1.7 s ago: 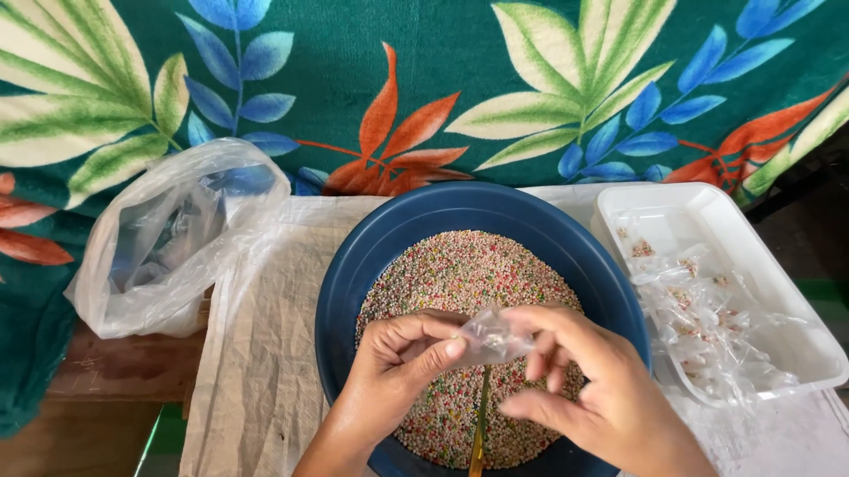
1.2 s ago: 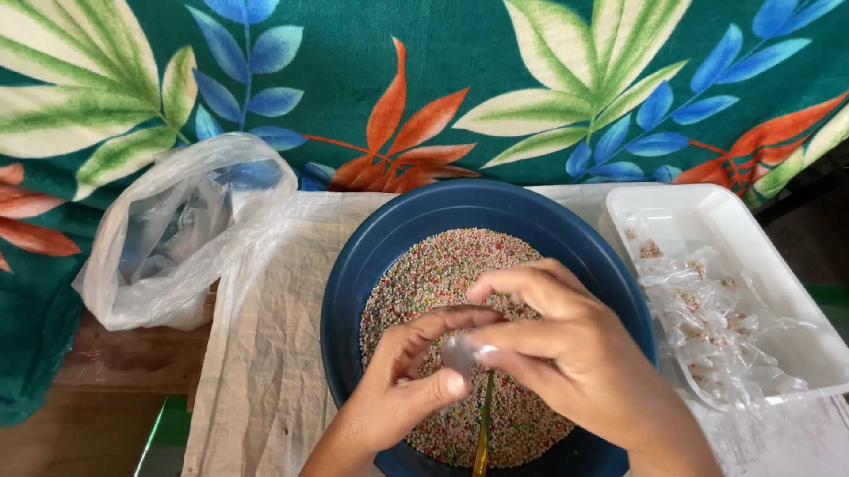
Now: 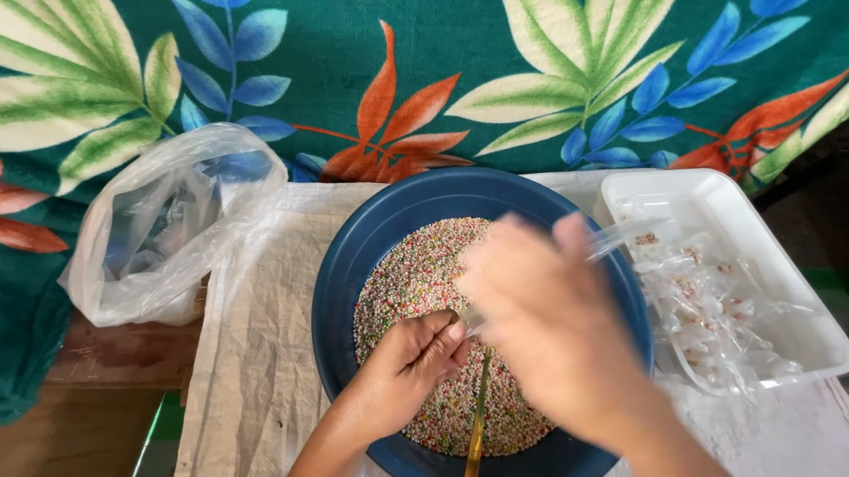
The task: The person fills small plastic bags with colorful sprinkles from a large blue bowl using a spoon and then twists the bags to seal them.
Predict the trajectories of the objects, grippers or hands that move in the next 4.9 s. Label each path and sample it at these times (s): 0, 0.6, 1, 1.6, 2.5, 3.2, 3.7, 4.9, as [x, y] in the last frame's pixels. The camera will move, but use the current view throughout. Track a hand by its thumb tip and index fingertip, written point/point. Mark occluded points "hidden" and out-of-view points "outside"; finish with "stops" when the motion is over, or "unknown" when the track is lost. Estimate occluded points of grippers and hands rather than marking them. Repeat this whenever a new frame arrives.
small clear plastic bag: [471, 322] [477, 310] [444, 325] [487, 317] [473, 306] [474, 334] [472, 342] [537, 275]
left hand: [463, 328]/[457, 365] [456, 335]/[438, 346] [460, 312]/[464, 308] [483, 336]/[484, 328] [478, 331]/[485, 322] [508, 353]/[484, 306] [503, 346]/[498, 313] [386, 350]/[359, 270]
right hand: [490, 321]/[464, 286] [581, 281]/[570, 310] [469, 381]/[477, 401] [542, 294]/[509, 289] [491, 321]/[493, 319] [501, 334]/[501, 336] [498, 332]/[509, 333] [586, 265]/[596, 257]

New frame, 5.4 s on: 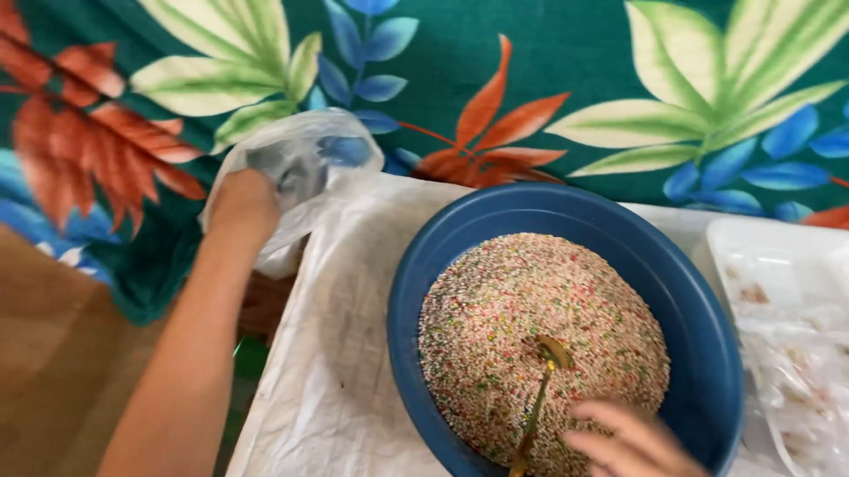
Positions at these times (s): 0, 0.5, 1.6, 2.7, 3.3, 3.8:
small clear plastic bag: hidden hidden [500, 351] [504, 333] [510, 345] [508, 354]
long gold spoon: [537, 408] [537, 408] [537, 428] [703, 336] [750, 251] [721, 313]
left hand: [274, 200]/[268, 201] [282, 176]/[292, 180] [499, 247]/[489, 246] [509, 324]/[511, 317] [516, 315]/[529, 328] [516, 322]/[522, 303]
right hand: [592, 474]/[562, 441] [528, 470]/[517, 439] [559, 432]/[507, 410] [784, 309]/[757, 294] outside/[821, 200] outside

